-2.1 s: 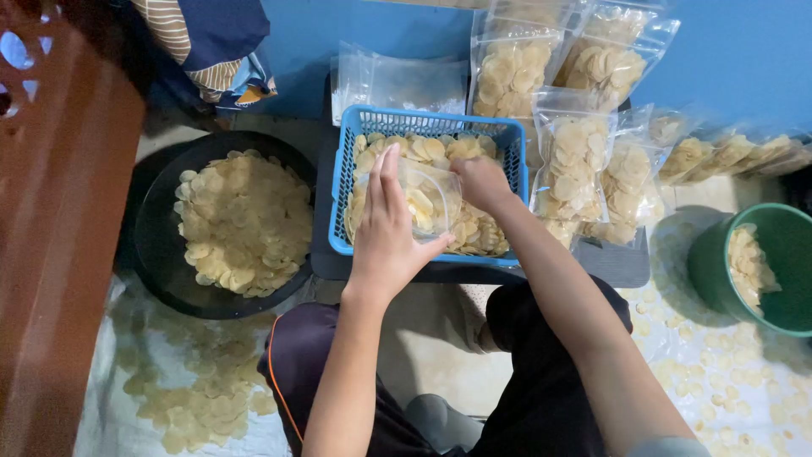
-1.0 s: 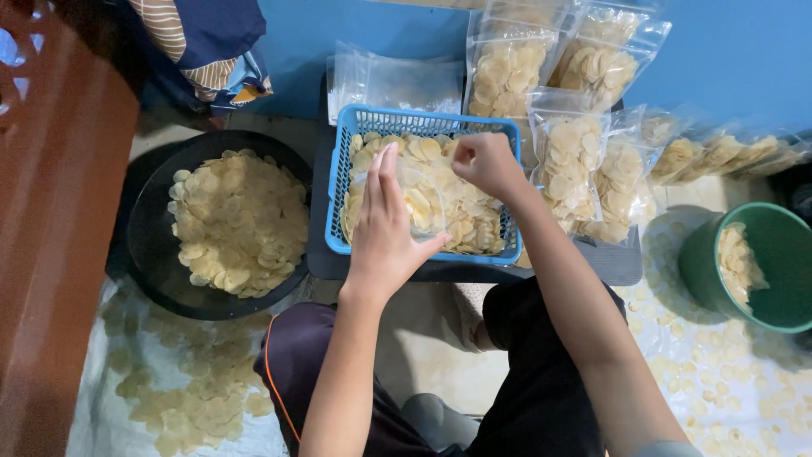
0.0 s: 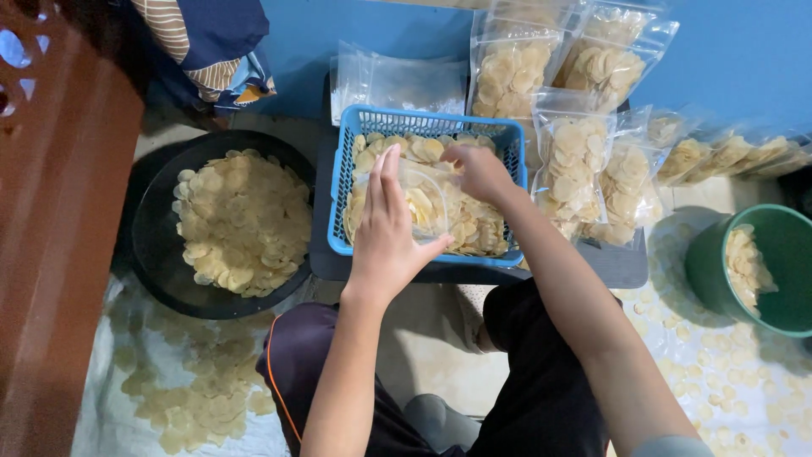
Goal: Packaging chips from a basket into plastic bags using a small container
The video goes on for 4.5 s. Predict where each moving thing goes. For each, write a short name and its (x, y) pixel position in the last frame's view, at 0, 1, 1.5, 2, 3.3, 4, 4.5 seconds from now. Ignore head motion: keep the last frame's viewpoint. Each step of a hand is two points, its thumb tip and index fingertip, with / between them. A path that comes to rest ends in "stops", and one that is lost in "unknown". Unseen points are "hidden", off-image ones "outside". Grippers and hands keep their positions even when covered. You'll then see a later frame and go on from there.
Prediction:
right hand: (452, 181)/(445, 159) (456, 198)/(466, 189) (471, 140)/(468, 118) (481, 142)/(475, 124) (453, 152)/(451, 150) (444, 134)/(452, 128) (447, 157)/(447, 128)

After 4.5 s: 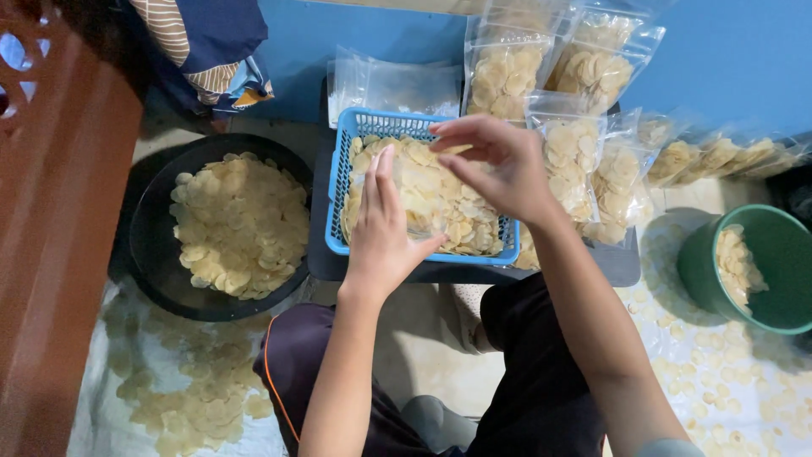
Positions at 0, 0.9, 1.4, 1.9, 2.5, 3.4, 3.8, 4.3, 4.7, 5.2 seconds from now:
right hand: (440, 158)/(440, 129) (466, 174)/(468, 159) (490, 155)/(482, 148) (473, 188)/(473, 166) (478, 162)/(482, 162) (468, 155)/(460, 131) (483, 161)/(478, 153) (470, 171)/(478, 167) (477, 178)/(471, 162) (482, 183)/(477, 161)

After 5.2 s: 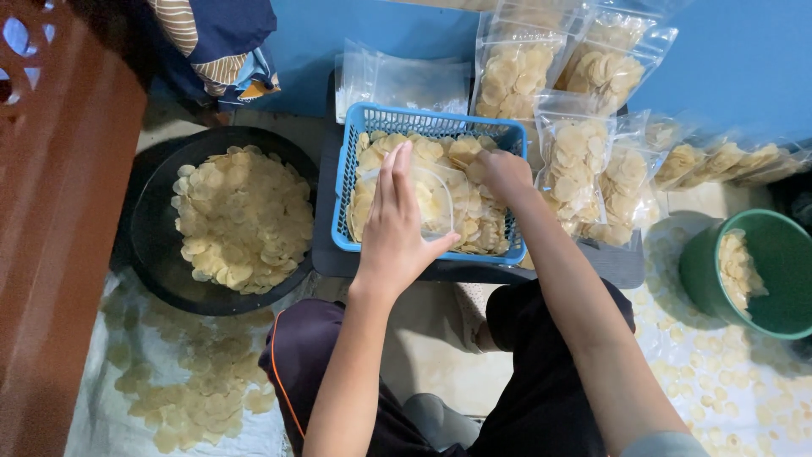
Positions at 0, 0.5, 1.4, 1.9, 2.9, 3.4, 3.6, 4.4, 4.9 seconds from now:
right hand: (486, 181)/(482, 160) (482, 178)/(485, 171) (489, 154)/(487, 143) (487, 173)/(487, 159) (464, 149)/(472, 147) (452, 188)/(448, 155) (477, 141)/(479, 123) (474, 195)/(476, 186) (470, 198)/(478, 192)

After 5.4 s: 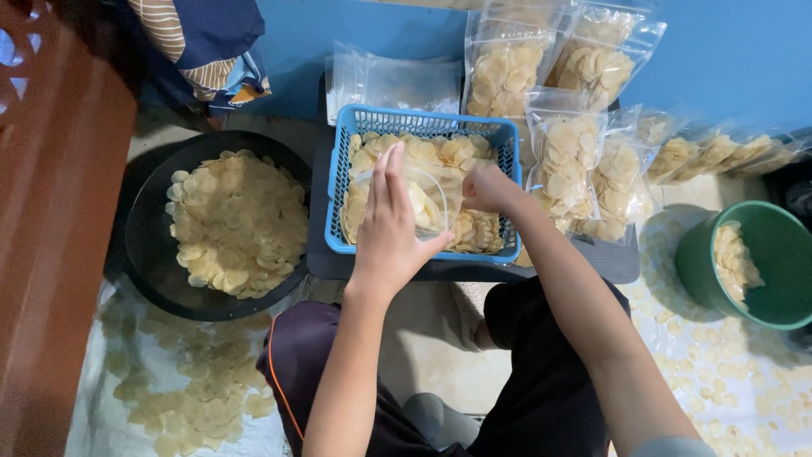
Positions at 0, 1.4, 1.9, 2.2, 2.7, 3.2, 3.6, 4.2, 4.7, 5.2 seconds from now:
clear zip bag partly filled with chips: (421, 201) (421, 202) (420, 202) (422, 202) (406, 188) (457, 172) (442, 156) (468, 153) (473, 129) (473, 130)
left hand: (445, 238)/(402, 146) (446, 239)/(402, 147) (445, 239)/(400, 146) (449, 239)/(402, 145) (447, 211)/(358, 137) (463, 219)/(432, 198) (421, 190)/(440, 192) (407, 183)/(424, 162) (327, 196)/(385, 166) (344, 188)/(410, 159)
right hand: (465, 206)/(467, 196) (460, 202)/(471, 192) (465, 160)/(459, 137) (445, 192)/(438, 167) (431, 218)/(439, 229) (528, 163)/(496, 155) (494, 196)/(473, 221) (534, 172)/(504, 161) (517, 183)/(487, 184) (511, 176)/(495, 148)

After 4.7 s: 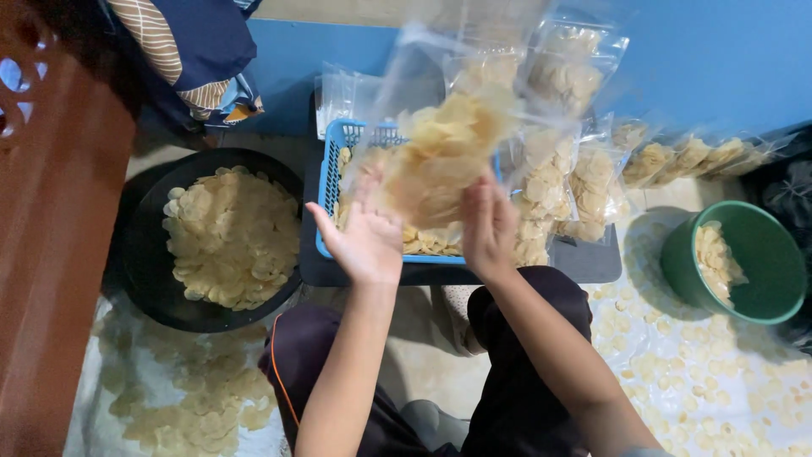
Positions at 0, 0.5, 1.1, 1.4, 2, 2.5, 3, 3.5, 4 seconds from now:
clear zip bag partly filled with chips: (444, 137) (443, 137) (446, 174) (439, 181) (443, 190) (473, 173) (464, 211) (474, 210) (438, 152)
left hand: (308, 203)/(365, 175) (324, 195)/(387, 166) (398, 192)/(385, 192) (381, 186)/(371, 174) (307, 199)/(346, 193) (295, 192)/(311, 180) (337, 177)/(334, 163) (437, 209)/(434, 213) (389, 179)/(405, 178)
right hand: (487, 186)/(459, 188) (479, 179)/(464, 154) (524, 191)/(545, 104) (619, 167)/(578, 162) (502, 208)/(484, 190) (530, 169)/(512, 159) (507, 196)/(490, 187) (531, 198)/(552, 189) (497, 162)/(481, 165)

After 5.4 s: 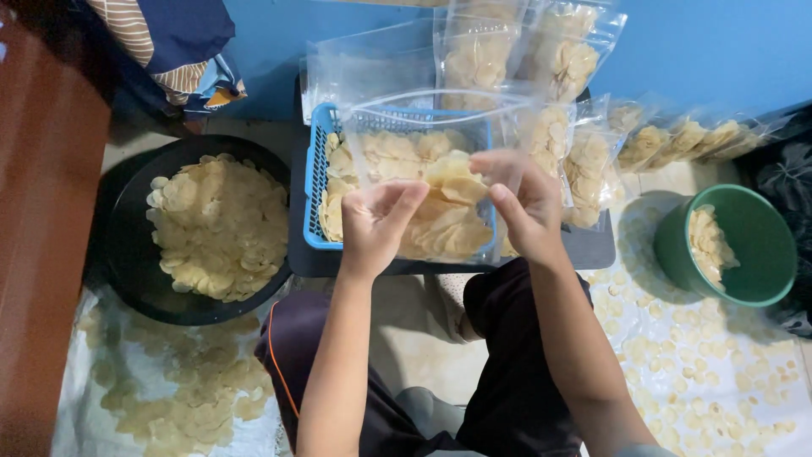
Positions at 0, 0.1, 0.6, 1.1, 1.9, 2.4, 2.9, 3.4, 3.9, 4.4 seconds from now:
clear zip bag partly filled with chips: (431, 171) (431, 171) (434, 156) (443, 211) (444, 228) (441, 175) (366, 162) (361, 173) stops
left hand: (427, 189)/(429, 195) (435, 188)/(429, 193) (377, 169)/(376, 163) (392, 217)/(384, 180) (408, 212)/(388, 172) (490, 221)/(384, 91) (426, 187)/(317, 93) (392, 206)/(335, 123) (381, 214)/(336, 121) (383, 217)/(330, 122)
right hand: (489, 182)/(477, 165) (491, 172)/(474, 166) (533, 162)/(582, 93) (602, 272)/(499, 199) (530, 325)/(456, 239) (469, 144)/(467, 151) (463, 83)/(458, 80) (412, 186)/(415, 179) (415, 173)/(424, 165) (405, 184)/(407, 185)

